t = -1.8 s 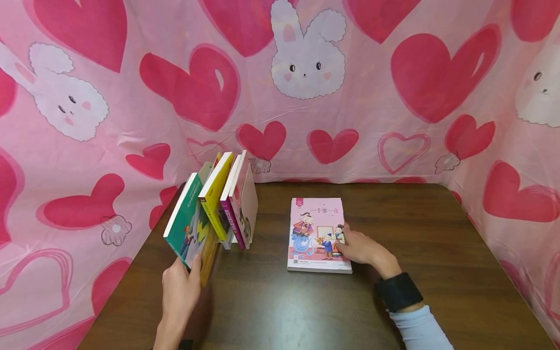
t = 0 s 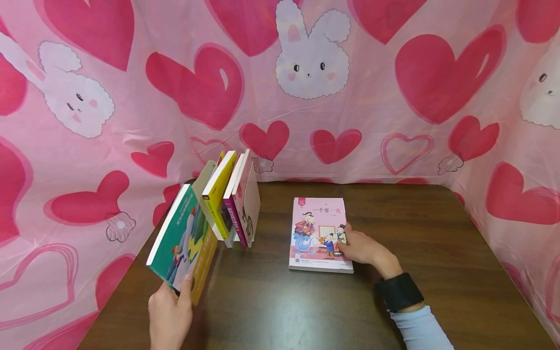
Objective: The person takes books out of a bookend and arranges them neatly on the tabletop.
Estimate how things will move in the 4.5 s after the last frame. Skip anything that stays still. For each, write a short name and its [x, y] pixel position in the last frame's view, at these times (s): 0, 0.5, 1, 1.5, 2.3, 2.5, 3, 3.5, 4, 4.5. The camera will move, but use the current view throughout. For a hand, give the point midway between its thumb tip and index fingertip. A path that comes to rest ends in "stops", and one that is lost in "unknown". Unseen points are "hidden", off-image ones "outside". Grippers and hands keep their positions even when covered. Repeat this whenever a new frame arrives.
teal and gold illustrated book: [185, 244] [187, 246] [194, 248] [202, 248] [220, 244] [225, 243] [233, 238] [238, 234] [241, 231] [248, 229]
left hand: [181, 273] [182, 275] [184, 274] [189, 274] [208, 266] [212, 263] [221, 255] [225, 251] [228, 247] [232, 243]

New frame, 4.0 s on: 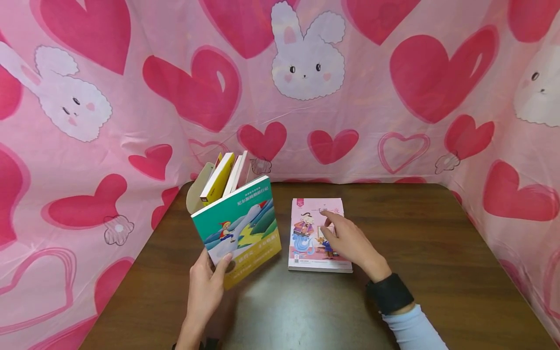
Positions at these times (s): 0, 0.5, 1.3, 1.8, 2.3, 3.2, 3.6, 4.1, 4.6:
teal and gold illustrated book: [240, 232] [247, 230] [258, 226] [264, 226] [272, 223] [289, 217] [295, 216] [303, 215] [312, 216]
left hand: [227, 248] [231, 244] [238, 240] [236, 234] [243, 234] [262, 225] [267, 221] [274, 217] [282, 217]
right hand: [321, 224] [295, 227] [291, 223] [297, 221] [302, 219] [318, 217] [323, 217] [330, 218] [334, 219]

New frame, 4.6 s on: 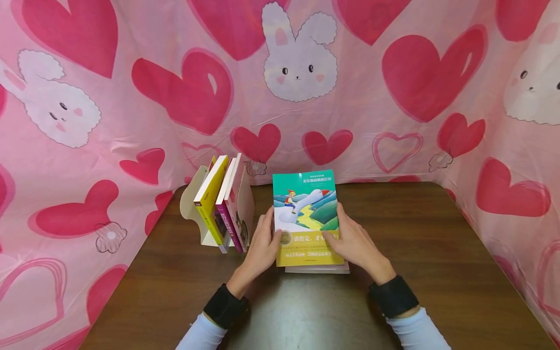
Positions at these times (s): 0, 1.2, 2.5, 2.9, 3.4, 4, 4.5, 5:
teal and gold illustrated book: [307, 218] [316, 223] [315, 225] [315, 227] [316, 229] stops
left hand: [277, 219] [289, 226] [291, 231] [292, 233] [292, 235] [292, 234] [293, 234] [284, 236]
right hand: [330, 220] [338, 224] [336, 227] [338, 228] [338, 231] stops

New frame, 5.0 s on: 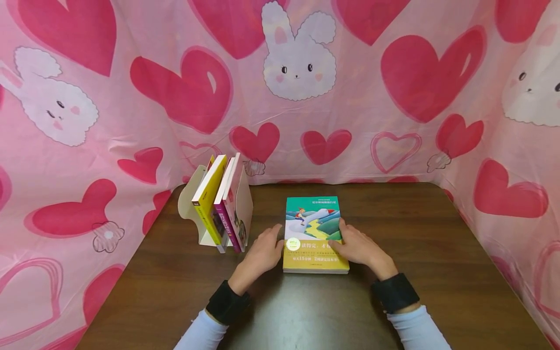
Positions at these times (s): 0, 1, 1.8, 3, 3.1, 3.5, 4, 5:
left hand: [283, 236] [235, 254] [212, 227] [215, 221] [216, 222] [215, 224] stops

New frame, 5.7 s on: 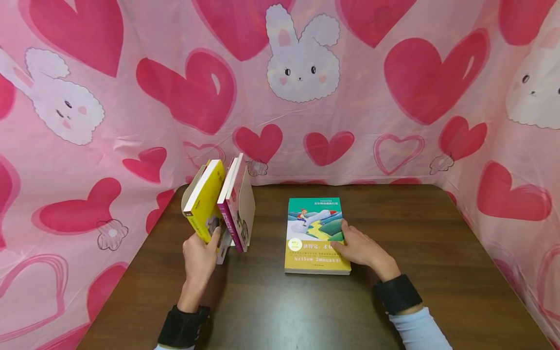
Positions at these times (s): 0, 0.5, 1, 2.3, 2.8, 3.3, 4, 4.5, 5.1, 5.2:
thick bright yellow book: [207, 209] [205, 212] [202, 217] [198, 229] [197, 234] [197, 240] [198, 249] [199, 251] [209, 251] [211, 250]
left hand: [212, 227] [209, 233] [206, 238] [200, 253] [199, 258] [199, 265] [198, 275] [199, 277] [209, 275] [210, 275]

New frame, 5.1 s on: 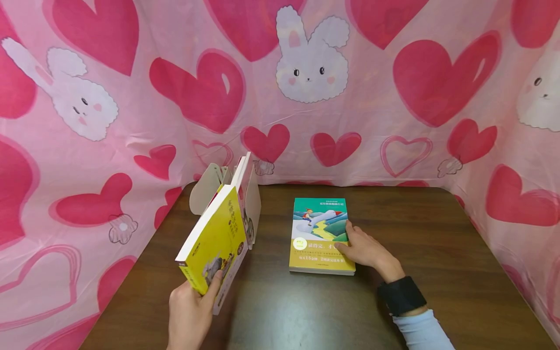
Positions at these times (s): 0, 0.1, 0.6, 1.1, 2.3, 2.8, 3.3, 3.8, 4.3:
thick bright yellow book: [216, 247] [218, 246] [226, 243] [233, 239] [248, 230] [251, 227] [256, 226] [267, 226] [268, 225]
left hand: [215, 270] [217, 270] [225, 266] [231, 264] [247, 253] [249, 249] [254, 247] [264, 245] [266, 243]
right hand: [342, 236] [343, 236] [342, 236] [343, 235] [342, 226] [330, 223] [309, 219] [298, 220] [296, 217]

